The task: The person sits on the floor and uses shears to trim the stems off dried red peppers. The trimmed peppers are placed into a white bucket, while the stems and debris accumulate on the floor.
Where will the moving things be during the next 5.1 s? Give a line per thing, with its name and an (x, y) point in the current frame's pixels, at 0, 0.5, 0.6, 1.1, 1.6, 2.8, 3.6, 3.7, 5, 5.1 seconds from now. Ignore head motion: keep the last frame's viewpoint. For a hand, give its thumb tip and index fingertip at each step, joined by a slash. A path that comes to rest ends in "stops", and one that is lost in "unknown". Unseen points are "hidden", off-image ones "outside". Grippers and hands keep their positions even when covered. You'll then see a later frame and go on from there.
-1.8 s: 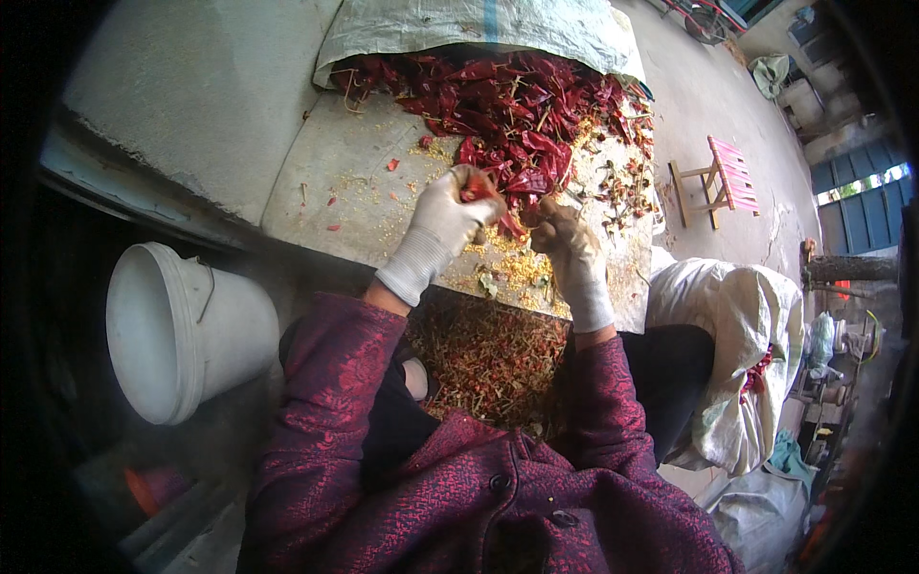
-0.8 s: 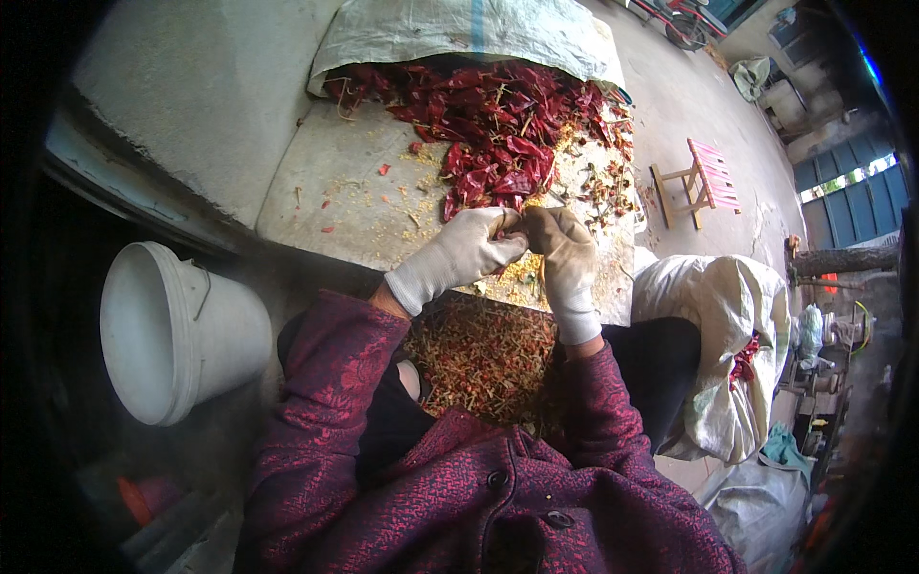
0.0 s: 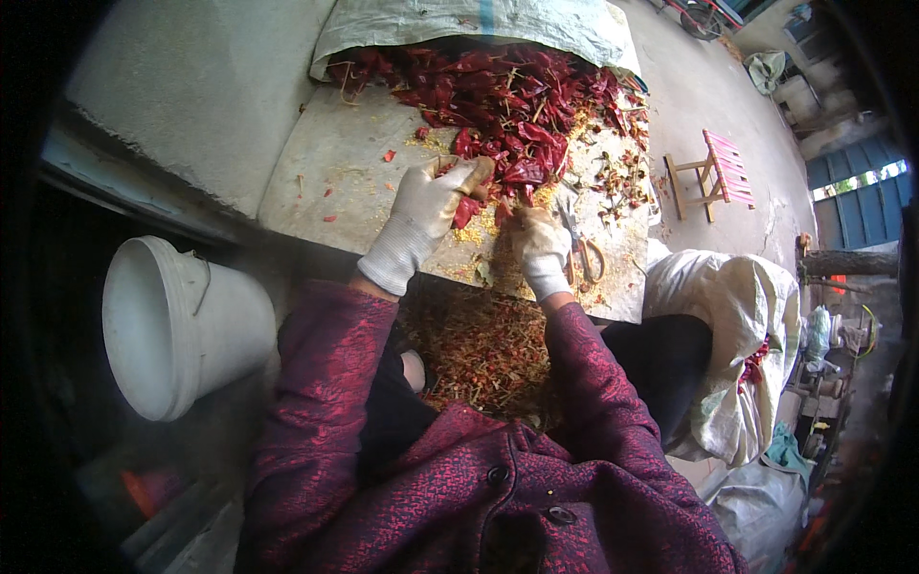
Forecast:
bunch of dried red peppers: (465, 205) (470, 182) (471, 198) (466, 194) (492, 221) (545, 257) (464, 195) (474, 198) (511, 211) (463, 177)
left hand: (482, 163)/(484, 168) (490, 182)/(488, 177) (476, 166)/(473, 160) (493, 184)/(481, 175) (512, 199)/(509, 180) (549, 259)/(558, 246) (486, 170)/(483, 169) (500, 181)/(493, 175) (529, 224)/(542, 203) (470, 168)/(482, 139)
right hand: (510, 218)/(518, 209) (525, 203)/(533, 176) (524, 184)/(545, 160) (541, 206)/(542, 195) (525, 230)/(509, 223) (593, 195)/(567, 185) (542, 200)/(543, 199) (549, 210)/(545, 203) (523, 254)/(531, 239) (517, 270)/(516, 270)

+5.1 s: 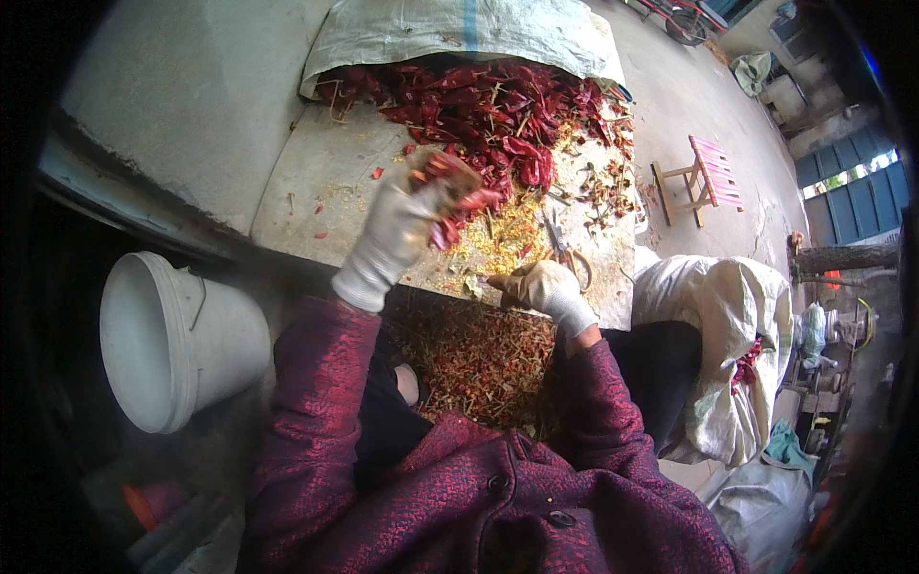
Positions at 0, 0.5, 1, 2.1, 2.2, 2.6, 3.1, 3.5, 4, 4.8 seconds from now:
bunch of dried red peppers: (447, 194) (421, 185) (478, 205) (519, 241) (526, 252) (439, 202) (444, 187) (456, 191) (484, 201) (505, 254)
left hand: (452, 185)/(464, 156) (425, 143)/(433, 151) (496, 214)/(492, 186) (525, 258)/(532, 237) (545, 273)/(543, 245) (449, 174)/(447, 162) (459, 180)/(454, 159) (469, 189)/(458, 161) (498, 207)/(499, 169) (524, 230)/(531, 229)
right hand: (505, 283)/(504, 282) (487, 191)/(483, 179) (539, 209)/(532, 193) (544, 215)/(526, 210) (565, 207)/(545, 202) (528, 245)/(539, 236) (521, 182)/(516, 176) (504, 207)/(514, 196) (513, 194)/(512, 185) (564, 198)/(544, 189)

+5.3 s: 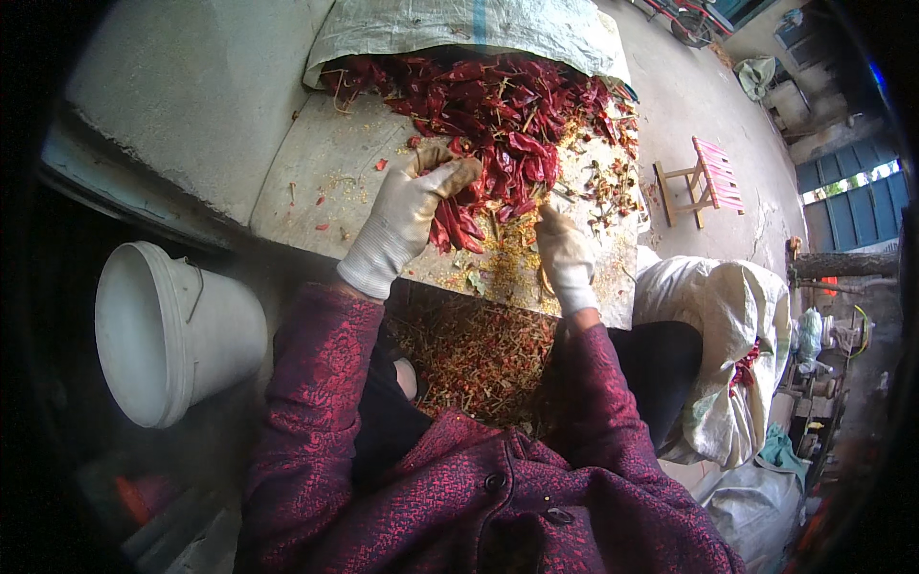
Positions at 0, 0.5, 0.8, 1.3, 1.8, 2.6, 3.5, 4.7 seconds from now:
bunch of dried red peppers: (452, 212) (461, 210) (476, 219) (464, 206) (484, 197) (495, 240) (430, 197) (450, 196)
left hand: (450, 158)/(458, 154) (481, 186)/(482, 163) (500, 203)/(497, 194) (473, 179)/(477, 169) (491, 208)/(489, 178) (510, 209)/(518, 214) (446, 170)/(457, 144) (454, 151)/(459, 152)
right hand: (545, 218)/(544, 208) (547, 201)/(548, 190) (535, 211)/(523, 197) (525, 191)/(534, 187) (544, 190)/(540, 185) (527, 210)/(528, 179) (522, 214)/(520, 194) (498, 184)/(516, 193)

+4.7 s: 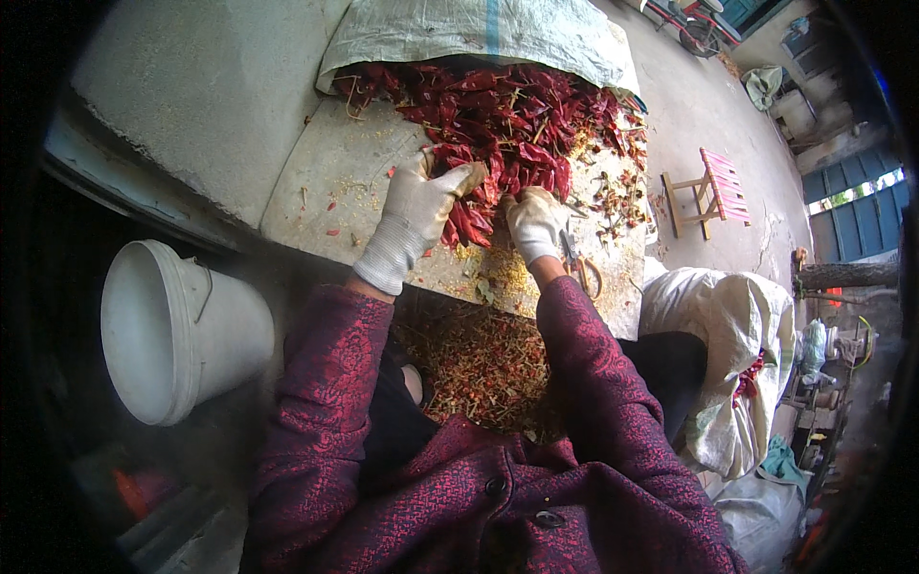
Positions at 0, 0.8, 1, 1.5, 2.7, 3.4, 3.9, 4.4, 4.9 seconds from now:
scissors with orange-brown handles: (574, 258) (574, 258) (574, 258) (584, 272) (539, 271) (579, 271) stops
bunch of dried red peppers: (462, 205) (503, 223) (496, 224) (473, 216) (501, 248) (451, 205) (478, 216) (421, 177) (436, 188)
left hand: (466, 161)/(472, 163) (514, 210)/(520, 192) (505, 195)/(511, 182) (487, 179)/(489, 171) (519, 214)/(519, 210) (459, 169)/(458, 153) (495, 213)/(493, 188) (438, 138)/(442, 135) (439, 135)/(446, 136)
right hand: (508, 194)/(525, 203) (561, 212)/(546, 210) (567, 261)/(596, 229) (572, 273)/(588, 268) (534, 262)/(543, 231) (526, 220)/(511, 202) (541, 212)/(537, 191) (519, 210)/(524, 181) (509, 213)/(513, 207)

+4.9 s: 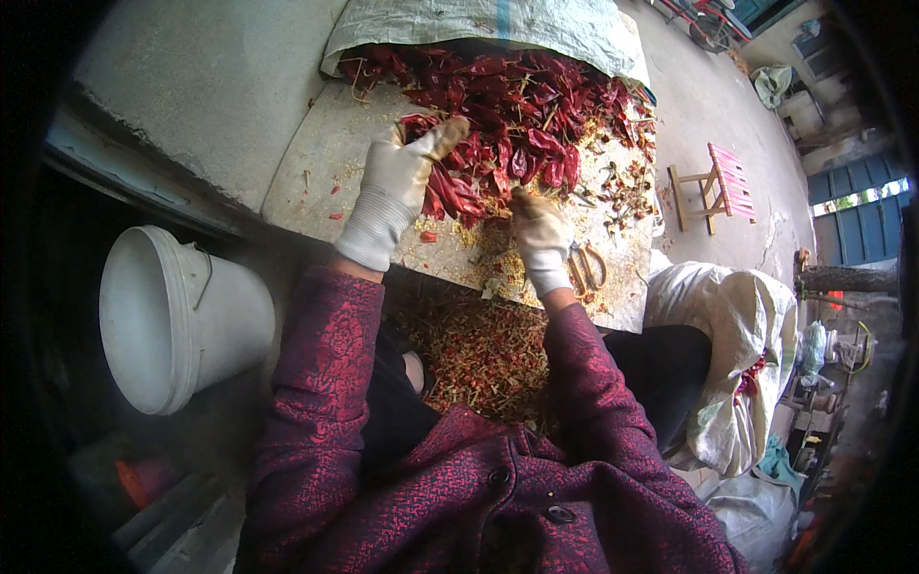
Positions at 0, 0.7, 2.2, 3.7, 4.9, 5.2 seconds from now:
bunch of dried red peppers: (444, 172) (518, 205) (492, 212) (516, 252) (415, 260) (90, 298)
left hand: (449, 118)/(455, 119) (520, 208)/(523, 186) (508, 197)/(501, 179) (536, 217)/(547, 198) (440, 238)/(438, 236) (96, 275)/(82, 270)
right hand: (517, 200)/(520, 194) (539, 200)/(545, 198) (533, 199)/(535, 182) (583, 226)/(560, 193) (495, 338)/(504, 331) (543, 378)/(557, 366)

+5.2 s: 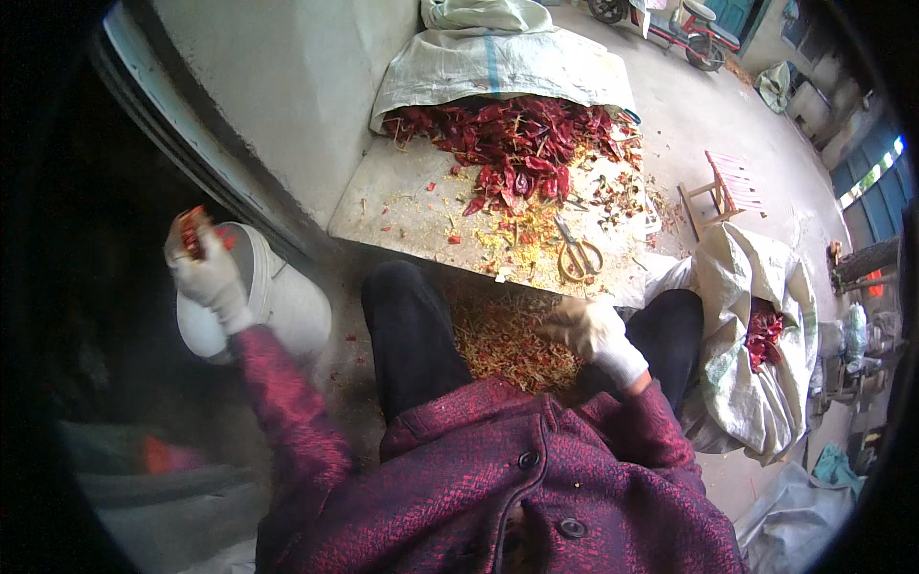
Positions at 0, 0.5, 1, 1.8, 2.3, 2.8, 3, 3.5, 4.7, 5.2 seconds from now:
small dried red pepper: (472, 207) (472, 207) (485, 204) (550, 203) (581, 190) hidden hidden hidden hidden hidden
dried red pepper: hidden hidden hidden hidden hidden (486, 183) (528, 192) (547, 225) (583, 230) (570, 243)
dried red pepper: hidden hidden hidden hidden hidden hidden hidden hidden (504, 179) (540, 194)
left hand: (210, 222)/(195, 219) (412, 207)/(410, 201) (488, 216)/(480, 208) (543, 202)/(550, 191) (499, 228)/(492, 224) (482, 183)/(477, 179) (520, 189)/(520, 186) (550, 202)/(555, 186) (501, 182)/(503, 176) (538, 196)/(540, 180)
right hand: (542, 330)/(555, 321) (578, 273)/(577, 261) (563, 206)/(555, 203) (545, 211)/(538, 214) (565, 201)/(562, 186) (561, 198)/(560, 180) (546, 215)/(563, 172) (550, 208)/(543, 222) (581, 186)/(562, 191) (554, 203)/(546, 204)

